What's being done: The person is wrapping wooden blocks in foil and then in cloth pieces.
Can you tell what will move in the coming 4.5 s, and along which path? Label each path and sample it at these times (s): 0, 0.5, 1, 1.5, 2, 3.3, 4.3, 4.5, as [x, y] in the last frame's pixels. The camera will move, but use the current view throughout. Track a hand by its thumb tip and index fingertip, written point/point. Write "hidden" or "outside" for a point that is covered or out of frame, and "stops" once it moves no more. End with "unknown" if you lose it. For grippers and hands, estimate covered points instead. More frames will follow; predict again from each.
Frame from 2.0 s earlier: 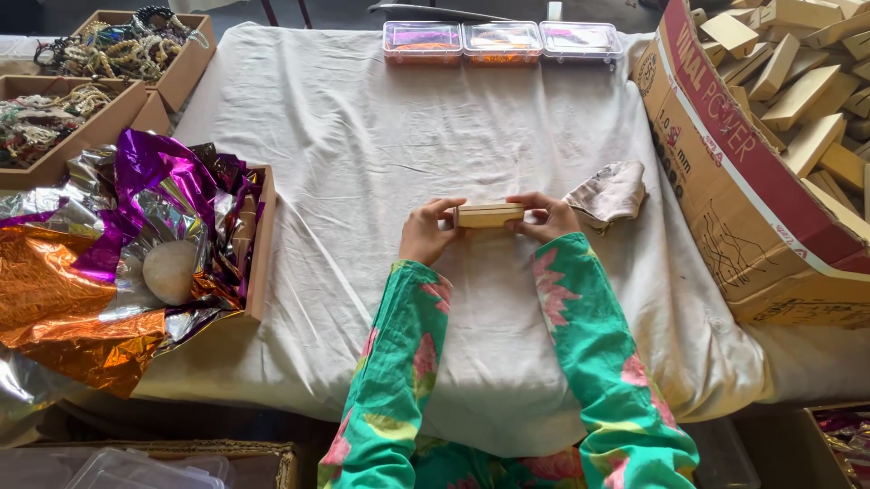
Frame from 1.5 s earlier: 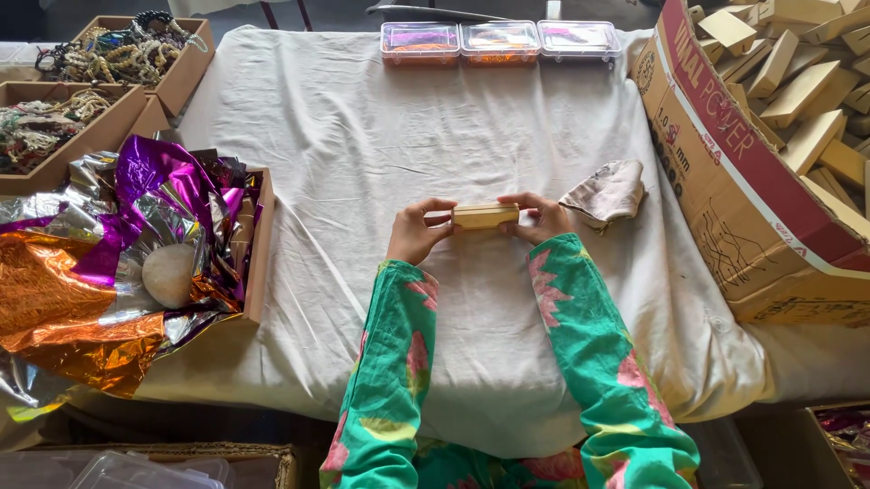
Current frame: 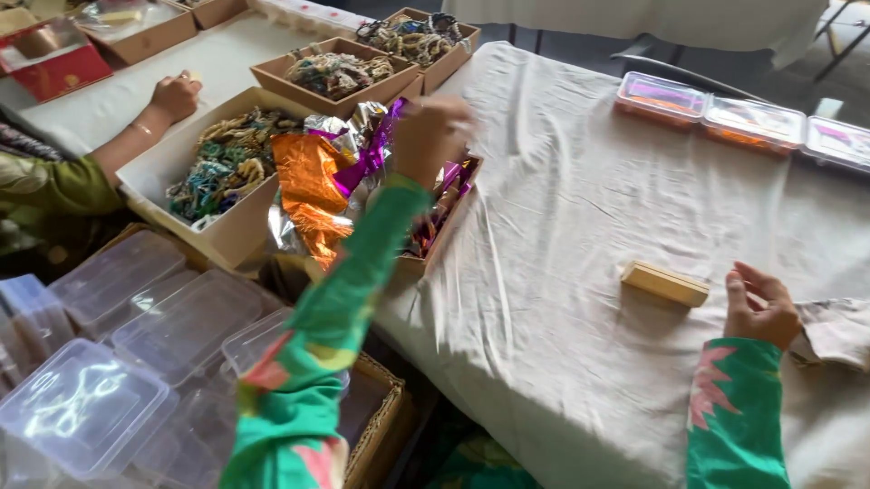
small stack of wooden blocks: [665, 284] [665, 284] [665, 284] [659, 284] [674, 283] [688, 265] [701, 254] [673, 268]
orange and silver foil sheet: [311, 193] [322, 200] [319, 142] [613, 162] [561, 209] [655, 229] [667, 225] [666, 225]
left hand: [473, 132]/[466, 126] [303, 151]/[284, 155] [339, 81]/[324, 87] [639, 223]/[635, 213] [624, 244]/[609, 236] [621, 296]/[637, 291] [669, 336]/[668, 312] [684, 366]/[675, 313]
right hand: [736, 275]/[740, 266] [735, 279]/[735, 268] [723, 276]/[726, 271] [654, 300]/[673, 266] [671, 300]/[691, 272] [685, 283]/[706, 267] [692, 272]/[721, 251] [672, 286]/[693, 258]

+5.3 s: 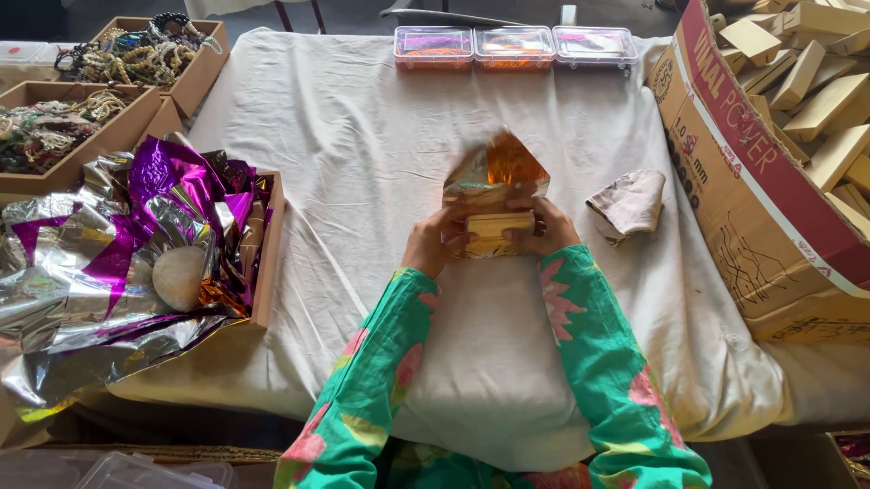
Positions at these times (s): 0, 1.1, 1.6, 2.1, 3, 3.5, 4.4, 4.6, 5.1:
orange and silver foil sheet: [498, 183] [479, 185] [488, 190] [489, 177] [484, 185] [487, 188] [485, 194] [483, 200] [483, 205]
left hand: [474, 237]/[470, 210] [482, 242]/[477, 213] [485, 242]/[477, 216] [483, 242]/[479, 214] [482, 253]/[483, 241] [479, 238]/[473, 232] [481, 239]/[477, 227] [479, 235]/[477, 226] [476, 232]/[472, 231]
right hand: [505, 237]/[510, 205] [511, 202]/[506, 195] [518, 183]/[524, 165] [516, 253]/[509, 219] [516, 243]/[518, 206] [517, 246]/[519, 210] [517, 250]/[516, 217] [514, 253]/[513, 221] [512, 246]/[513, 219]

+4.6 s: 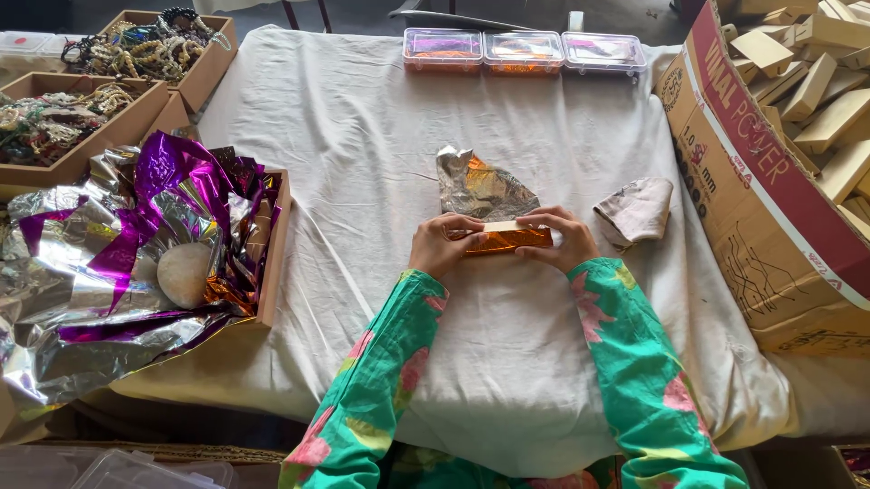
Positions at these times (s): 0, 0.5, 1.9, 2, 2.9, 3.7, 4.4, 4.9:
orange and silver foil sheet: [488, 198] [488, 203] [488, 211] stops
left hand: [484, 234]/[482, 225] [481, 231]/[476, 229] [486, 256]/[488, 229] [486, 257]/[487, 230] [488, 258]/[483, 218] [488, 246]/[468, 227] [481, 258]/[483, 223] [486, 249]/[480, 221]
right hand: [518, 253]/[518, 220] [516, 245]/[518, 218] [510, 251]/[508, 226] [510, 249]/[508, 226] [522, 227]/[539, 191] [511, 244]/[510, 216] [509, 245]/[511, 204] [507, 253]/[507, 213]

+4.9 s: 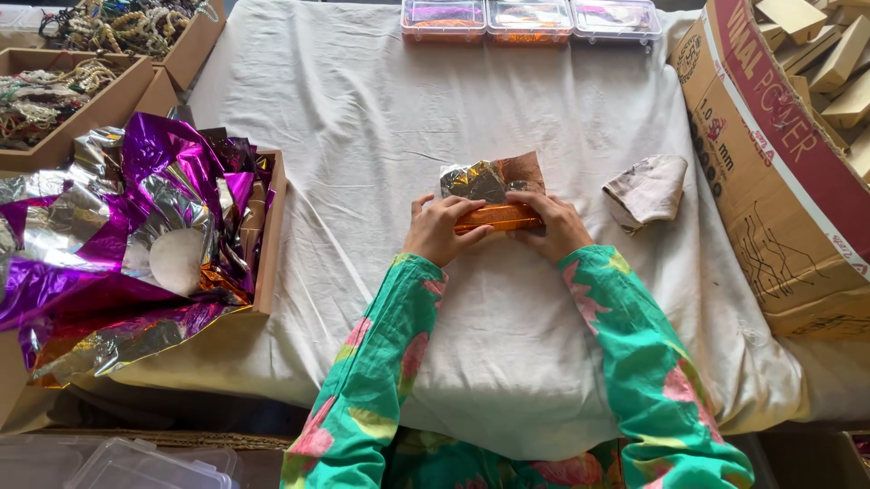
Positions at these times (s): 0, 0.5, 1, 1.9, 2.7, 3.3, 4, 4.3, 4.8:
orange and silver foil sheet: [495, 198] [495, 201] [499, 204] [497, 212] [503, 215] [504, 218] [509, 221] [514, 218] [517, 220]
left hand: [488, 233]/[481, 204] [480, 235]/[475, 209] [481, 224]/[463, 200] [486, 221]/[462, 213] [480, 217]/[459, 181] [481, 217]/[468, 176] [497, 241]/[495, 208] stops
right hand: [509, 237]/[510, 195] [513, 231]/[514, 199] [522, 218]/[530, 194] [523, 211]/[535, 190] [519, 208]/[530, 177] [523, 210]/[541, 162] [523, 209]/[524, 198] [539, 201]/[544, 197] [551, 205]/[542, 178]

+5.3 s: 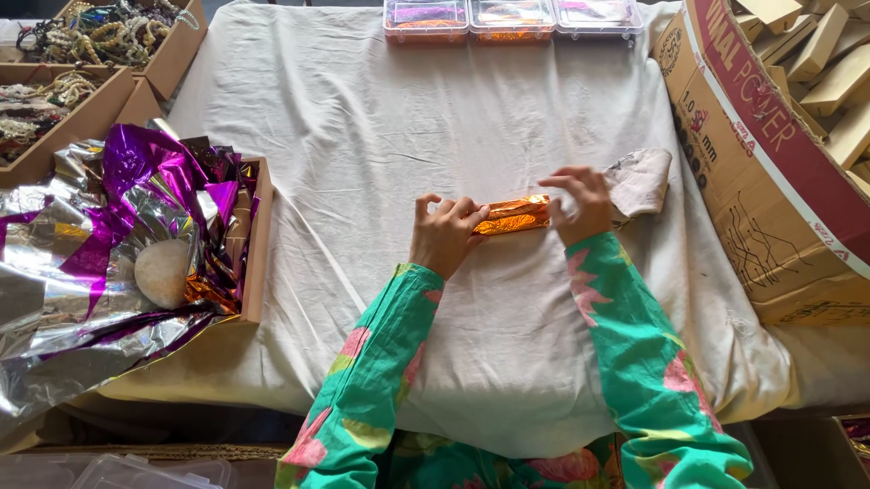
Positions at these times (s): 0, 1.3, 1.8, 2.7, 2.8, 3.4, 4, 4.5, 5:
orange and silver foil sheet: [506, 216] [372, 174] [358, 170] [345, 171] [342, 173] [338, 173] [334, 183] stops
beige cloth piece: [639, 183] [639, 183] [639, 183] [639, 183] [639, 183] [646, 175] [521, 219] [501, 204] [493, 206]
left hand: [486, 239]/[486, 209] [371, 192]/[351, 184] [345, 177]/[332, 182] [337, 181]/[323, 191] [333, 181]/[321, 194] [344, 175]/[324, 168] [495, 237]/[462, 173] [457, 196]/[460, 183] [445, 184]/[430, 166]
right hand: [557, 198]/[541, 186] [544, 202]/[535, 193] [543, 203]/[534, 192] [541, 204]/[533, 193] [541, 204]/[533, 193] [570, 188]/[571, 169] [550, 208]/[542, 190] [552, 195]/[546, 186] [563, 184]/[575, 144]

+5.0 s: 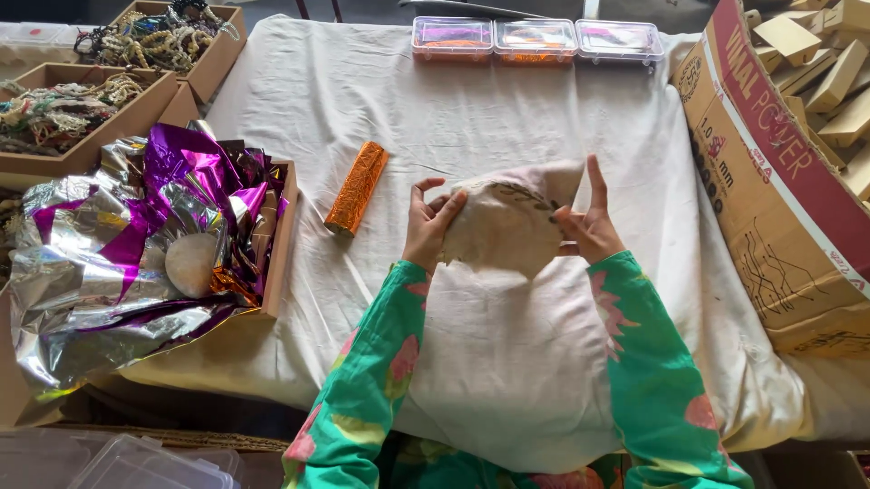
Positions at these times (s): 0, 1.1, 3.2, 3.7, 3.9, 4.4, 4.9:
beige cloth piece: [506, 220] [512, 248] [508, 241] [506, 239] [509, 239] [444, 200] [455, 212]
second stack of wooden blocks: hidden hidden hidden hidden hidden [621, 153] [513, 222]
left hand: [460, 197]/[447, 179] [498, 237]/[494, 210] [482, 226]/[480, 204] [481, 225]/[481, 202] [484, 223]/[482, 200] [436, 186]/[426, 172] [465, 203]/[461, 181]
right hand: [575, 203]/[589, 165] [621, 195]/[633, 176] unknown

